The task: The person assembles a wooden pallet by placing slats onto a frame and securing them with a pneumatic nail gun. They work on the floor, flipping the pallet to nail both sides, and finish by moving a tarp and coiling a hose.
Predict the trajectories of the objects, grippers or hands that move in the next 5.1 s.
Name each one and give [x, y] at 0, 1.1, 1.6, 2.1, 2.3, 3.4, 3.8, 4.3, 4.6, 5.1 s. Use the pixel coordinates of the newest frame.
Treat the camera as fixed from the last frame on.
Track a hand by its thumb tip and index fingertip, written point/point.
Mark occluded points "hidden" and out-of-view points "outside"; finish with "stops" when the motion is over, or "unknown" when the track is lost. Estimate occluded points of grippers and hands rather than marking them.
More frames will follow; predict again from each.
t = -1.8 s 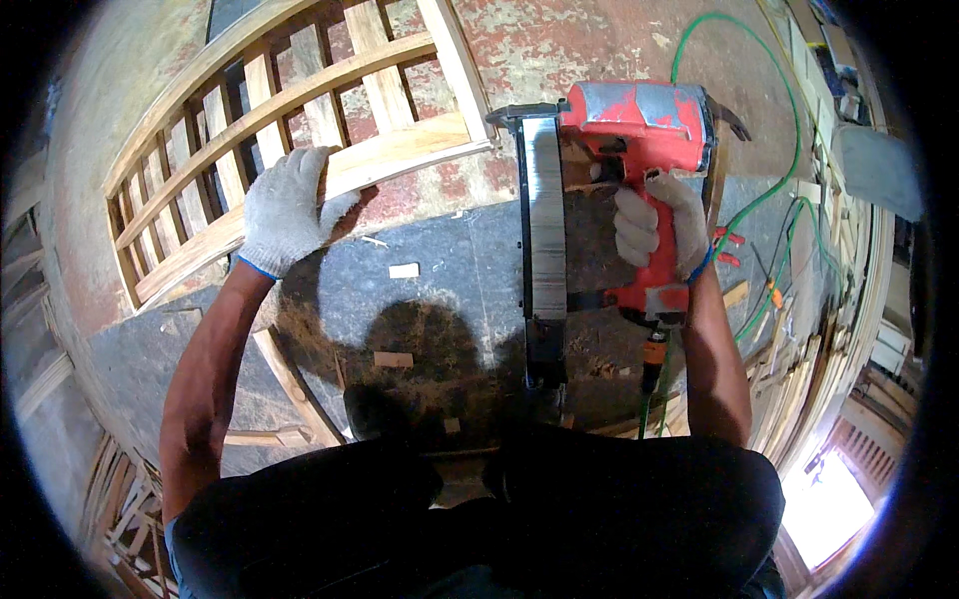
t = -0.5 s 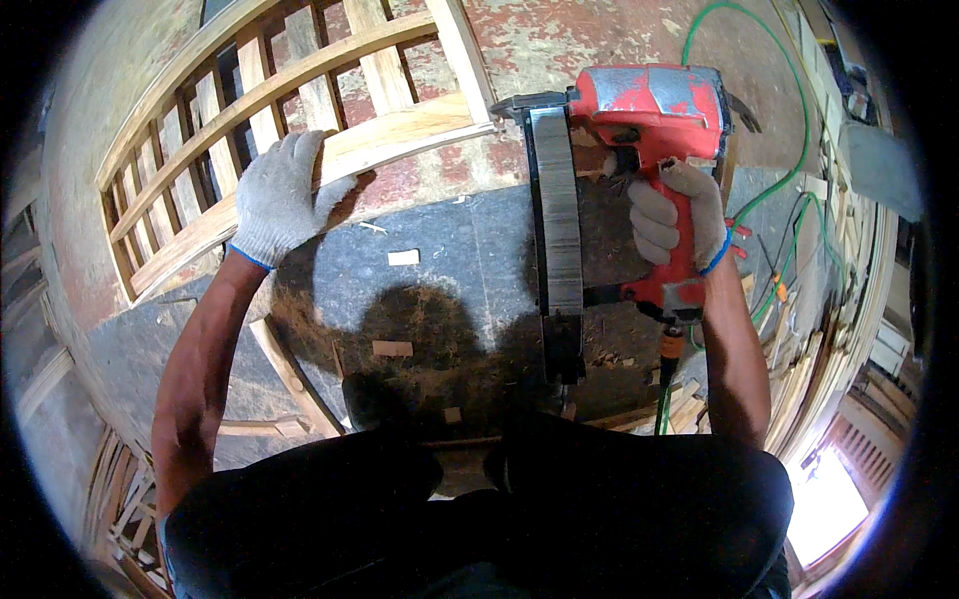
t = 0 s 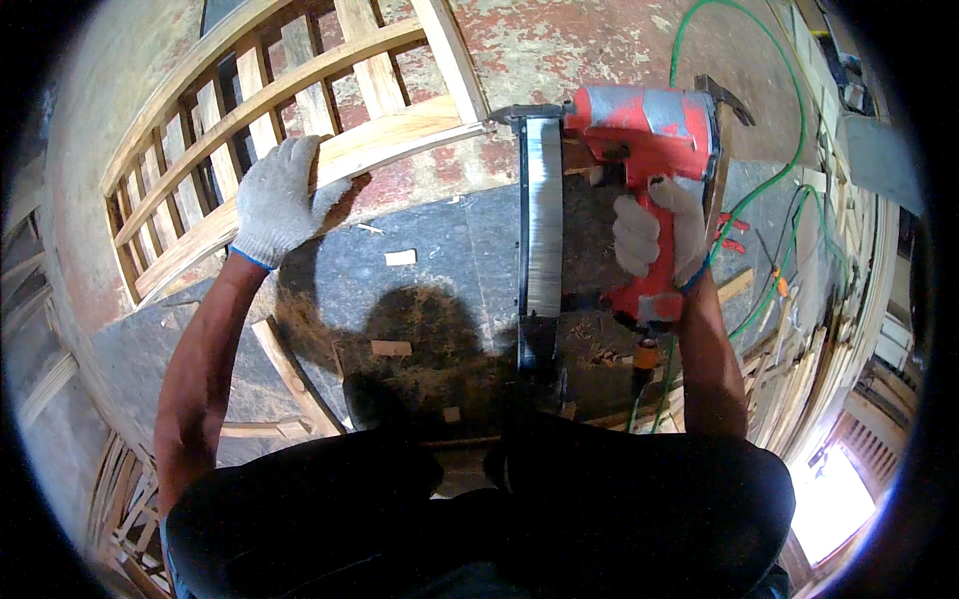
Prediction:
slatted wooden frame: [270, 99] [268, 98] [258, 100] [272, 91] [243, 113] [163, 150] [178, 140] [249, 131] [257, 139] [251, 189]
red pneumatic nail gun: [622, 187] [551, 238] [553, 240] [638, 243] [635, 231] [631, 236] [629, 240] [634, 233] stops
left hand: [345, 181]/[315, 140] [389, 151]/[348, 127] [381, 153]/[346, 115] [263, 228]/[243, 182] [264, 237]/[234, 214] [100, 159]/[107, 134] [217, 235]/[206, 186] [335, 238]/[319, 184] [348, 254]/[330, 203] [275, 117]/[293, 54]
right hand: [659, 181]/[621, 184] [582, 255]/[574, 260] [594, 256]/[581, 255] [661, 247]/[640, 238] [654, 240]/[630, 229] [654, 243]/[635, 240] [648, 240]/[624, 233] [648, 243]/[627, 230] [648, 245]/[625, 231] [651, 244]/[635, 242]

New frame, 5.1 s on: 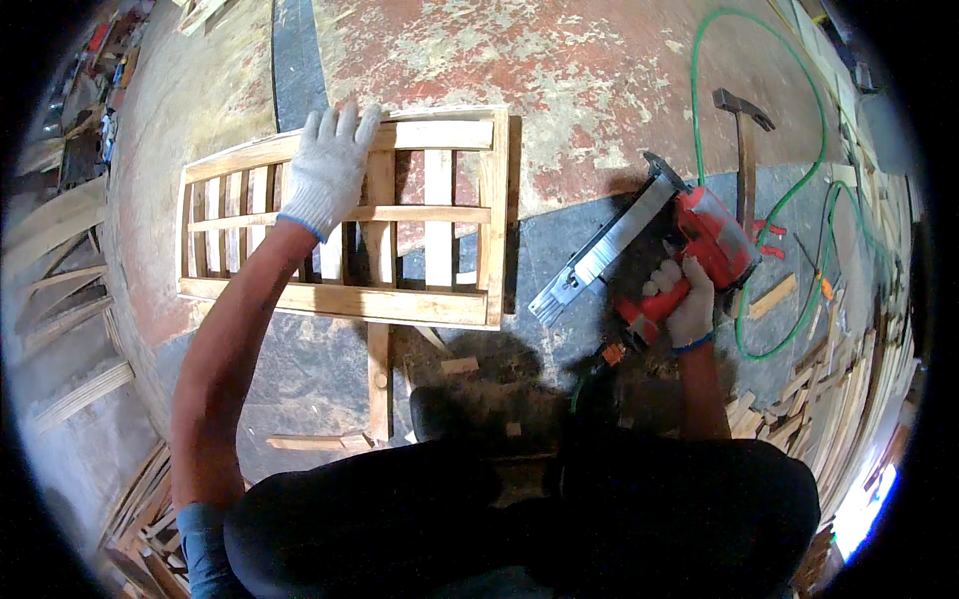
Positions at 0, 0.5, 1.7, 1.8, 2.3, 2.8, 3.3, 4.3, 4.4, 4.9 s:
red pneumatic nail gun: [677, 252] [641, 236] [622, 233] [622, 232] [623, 233] [624, 241] [591, 213] stops
left hand: [358, 155]/[371, 103] [374, 142]/[378, 104] [452, 130]/[454, 106] [455, 131]/[452, 113] [453, 141]/[447, 118] [467, 149]/[453, 108] [469, 153]/[456, 107] [457, 150]/[437, 102] [459, 151]/[438, 102] [468, 150]/[437, 104]
right hand: [691, 254]/[676, 255] [669, 245]/[672, 272] [644, 239]/[647, 252] [642, 239]/[645, 249] [638, 243]/[632, 248] [642, 269]/[640, 264] [474, 142]/[492, 104] [480, 159]/[497, 123] [479, 159]/[496, 123] [476, 159]/[489, 124]

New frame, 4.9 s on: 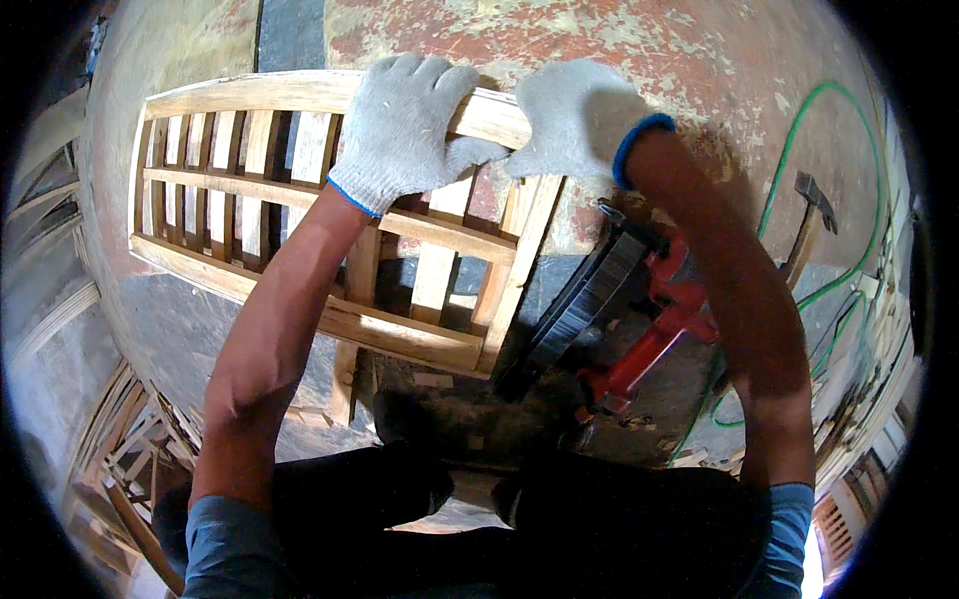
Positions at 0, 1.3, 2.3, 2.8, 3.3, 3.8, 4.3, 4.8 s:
slatted wooden frame: [315, 198] [330, 203] [329, 205] [333, 209] [327, 210] stops
red pneumatic nail gun: [641, 304] [665, 319] [654, 290] [676, 306] [663, 288] stops
left hand: [502, 153]/[473, 75] [499, 152]/[463, 81] [501, 142]/[468, 79] [499, 148]/[462, 78] [495, 147]/[477, 65] [484, 130]/[502, 79] [478, 130]/[511, 82] [486, 114]/[497, 88]
right hand: [510, 167]/[536, 118] [659, 366]/[649, 377] [631, 326]/[624, 368] [701, 327]/[682, 354] [685, 293]/[676, 311] [673, 288]/[664, 308] [675, 285]/[659, 318] [672, 289]/[657, 319]

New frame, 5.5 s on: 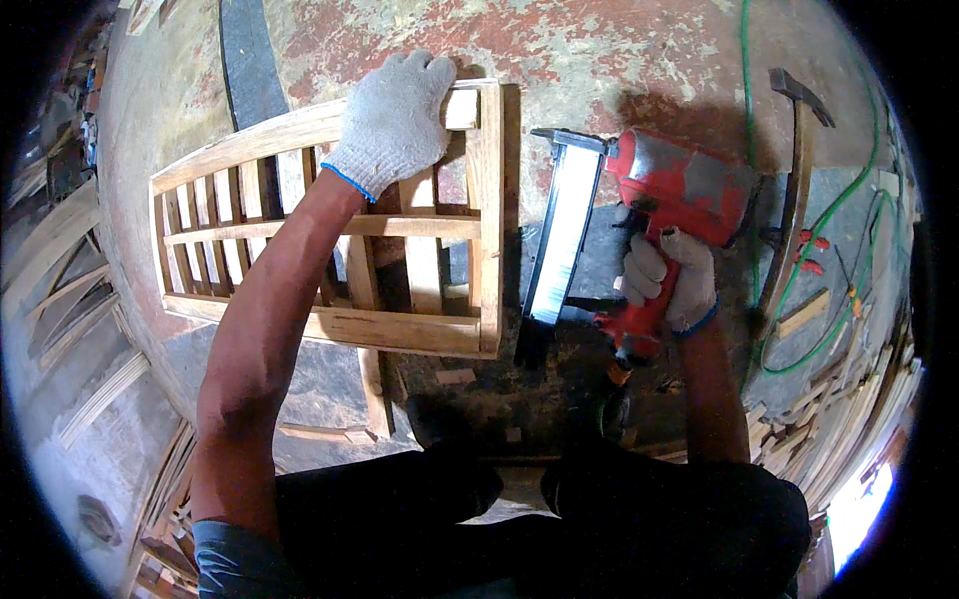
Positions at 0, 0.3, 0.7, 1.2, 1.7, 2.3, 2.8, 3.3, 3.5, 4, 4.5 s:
slatted wooden frame: [318, 226] [315, 227] [314, 231] [315, 230] [316, 229] [315, 223] [315, 222] [321, 200] [324, 198] [316, 187] [327, 189]
red pneumatic nail gun: [641, 222] [638, 218] [631, 205] [630, 200] [632, 206] [628, 212] [627, 214] [651, 229] [664, 241] [697, 283] [710, 285]
left hand: [433, 116]/[441, 75] [434, 116]/[439, 74] [436, 114]/[441, 75] [439, 114]/[445, 75] [438, 116]/[442, 75] [434, 107]/[442, 72] [437, 112]/[442, 71] [446, 117]/[449, 71] [386, 149]/[391, 81] [241, 317]/[256, 312] [245, 297]/[265, 280]
right hand: [672, 230]/[665, 266] [675, 222]/[672, 267] [679, 207]/[676, 256] [673, 202]/[673, 249] [677, 206]/[670, 252] [670, 212]/[620, 204] [670, 211]/[631, 216] [677, 229]/[666, 230] [698, 235]/[683, 233] [634, 297]/[639, 282] [485, 276]/[484, 266]

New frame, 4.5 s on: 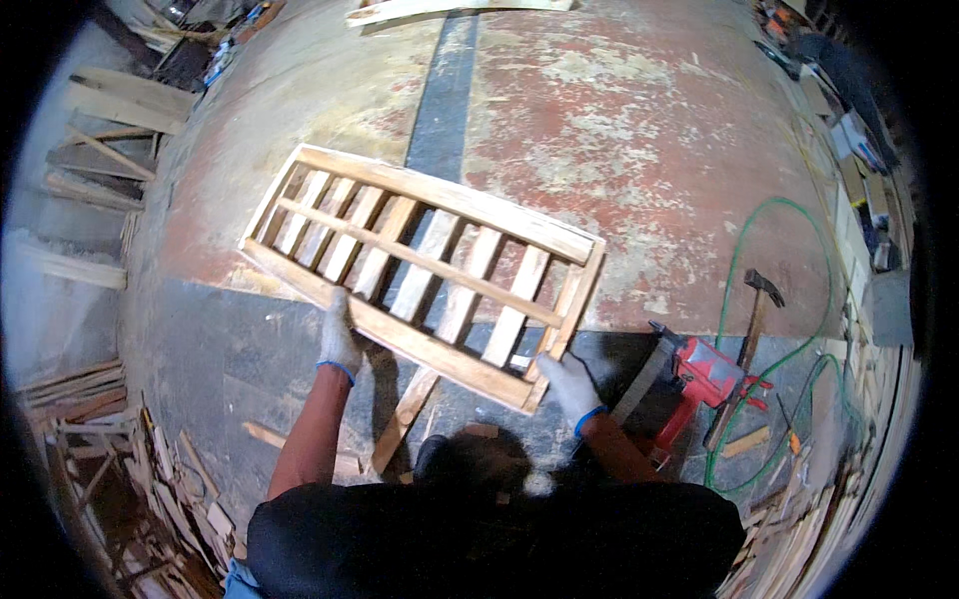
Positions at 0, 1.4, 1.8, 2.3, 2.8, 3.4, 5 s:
slatted wooden frame: [420, 259] [563, 154] stops
red pneumatic nail gun: [682, 389] [681, 392] [682, 388] [805, 442] outside [791, 581] [873, 151]
left hand: [337, 288]/[352, 289] [439, 316]/[443, 320] [430, 308]/[435, 314] [304, 433]/[309, 427] [222, 517]/[231, 519] [158, 395]/[169, 402] outside
right hand: [540, 357]/[534, 355] [668, 415]/[678, 409] [686, 393]/[684, 399] [773, 473]/[771, 465] outside outside [882, 187]/[881, 200]

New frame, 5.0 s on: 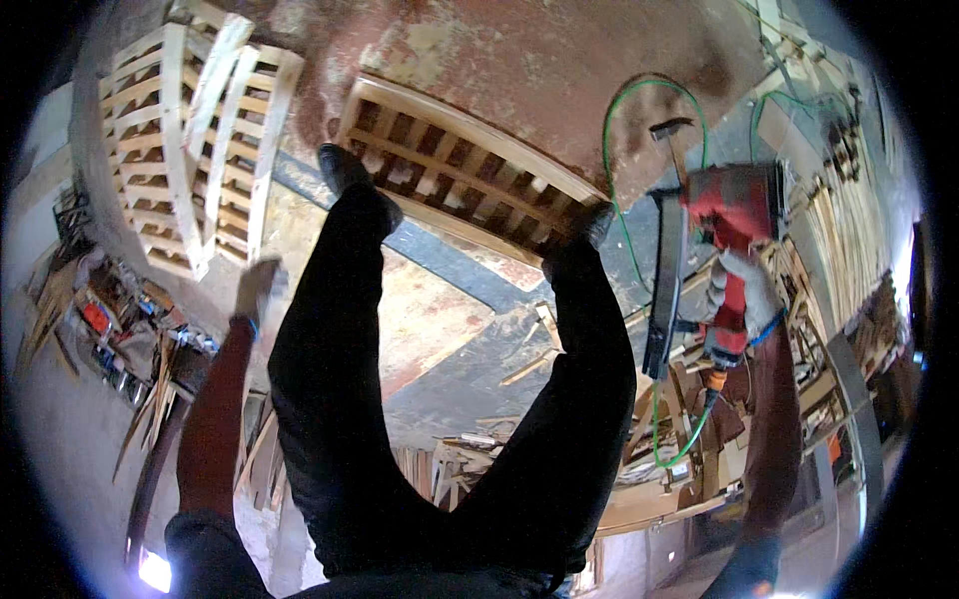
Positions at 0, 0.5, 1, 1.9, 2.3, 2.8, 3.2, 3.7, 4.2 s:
red pneumatic nail gun: [716, 243] [639, 188] [613, 176] [630, 177] [651, 196] [651, 199] [650, 199] [629, 182] [607, 160]
left hand: [272, 264]/[282, 264] [477, 129]/[474, 138] [483, 126]/[472, 127] [478, 152]/[471, 124] [481, 149]/[472, 126] [474, 122]/[467, 123] [474, 127]/[463, 123] [475, 122]/[467, 124] [475, 145]/[460, 119]
right hand: [726, 250]/[721, 257] [649, 166]/[643, 176] [619, 153]/[621, 172] [636, 155]/[647, 180] [656, 177]/[659, 192] [655, 181]/[659, 198] [657, 178]/[665, 202] [638, 162]/[647, 186] [612, 136]/[618, 161]

